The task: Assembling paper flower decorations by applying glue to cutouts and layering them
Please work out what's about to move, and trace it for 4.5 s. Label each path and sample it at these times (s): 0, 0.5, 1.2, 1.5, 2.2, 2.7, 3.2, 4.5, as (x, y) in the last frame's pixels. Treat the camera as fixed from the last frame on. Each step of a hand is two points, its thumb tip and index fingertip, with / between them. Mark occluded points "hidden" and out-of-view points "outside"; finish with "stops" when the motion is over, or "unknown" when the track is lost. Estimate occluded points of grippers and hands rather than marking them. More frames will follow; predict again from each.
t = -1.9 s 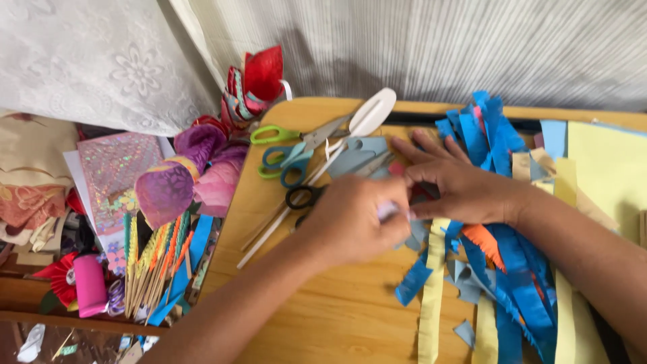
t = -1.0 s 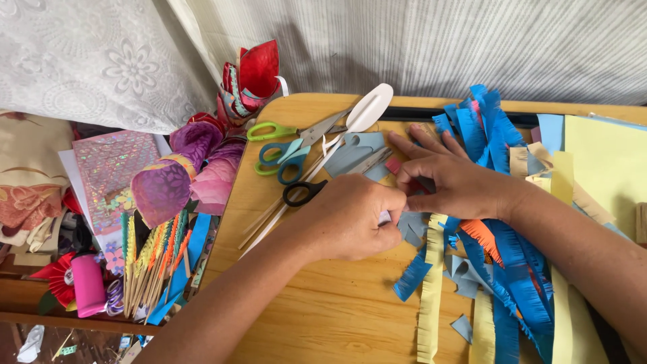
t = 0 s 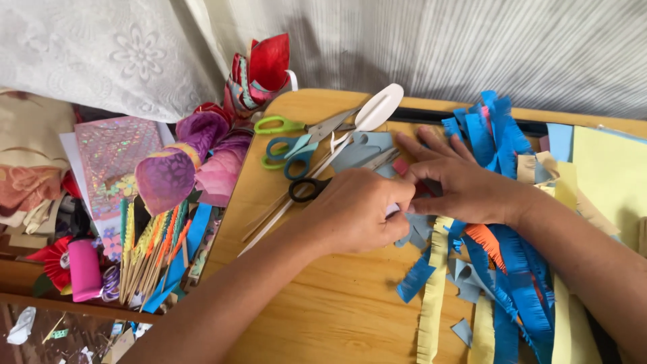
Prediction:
small pale lavender glue tube: (392, 209) (394, 212) (387, 218) (388, 212) (378, 204) (378, 197) (393, 208) (398, 209)
left hand: (401, 215)/(396, 210) (402, 215)/(396, 214) (395, 228)/(391, 226) (400, 222)/(398, 217) (385, 207)/(379, 209) (385, 195)/(383, 199) (404, 211)/(403, 208) (406, 209)/(402, 207)

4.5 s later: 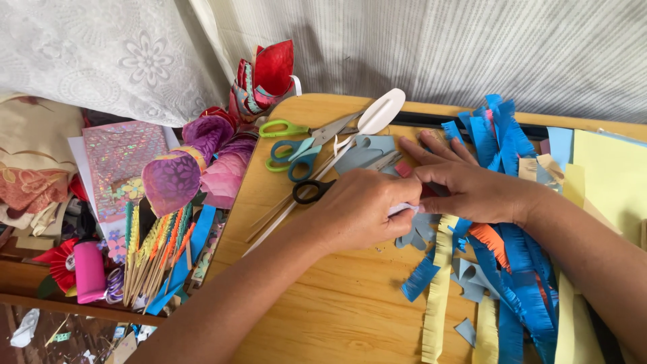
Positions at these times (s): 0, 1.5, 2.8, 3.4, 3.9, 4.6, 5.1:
small pale lavender glue tube: (400, 208) (395, 204) (400, 200) (409, 220) (396, 201) (395, 219) (377, 187)
left hand: (408, 208)/(405, 207) (404, 211)/(402, 213) (415, 213)/(411, 210) (416, 234)/(411, 231) (408, 204)/(413, 203) (403, 227)/(402, 226) (396, 193)/(395, 190)
right hand: (417, 205)/(405, 201) (416, 207)/(406, 204) (416, 206)/(399, 199) (422, 210)/(410, 207) (408, 220)/(411, 205) stops

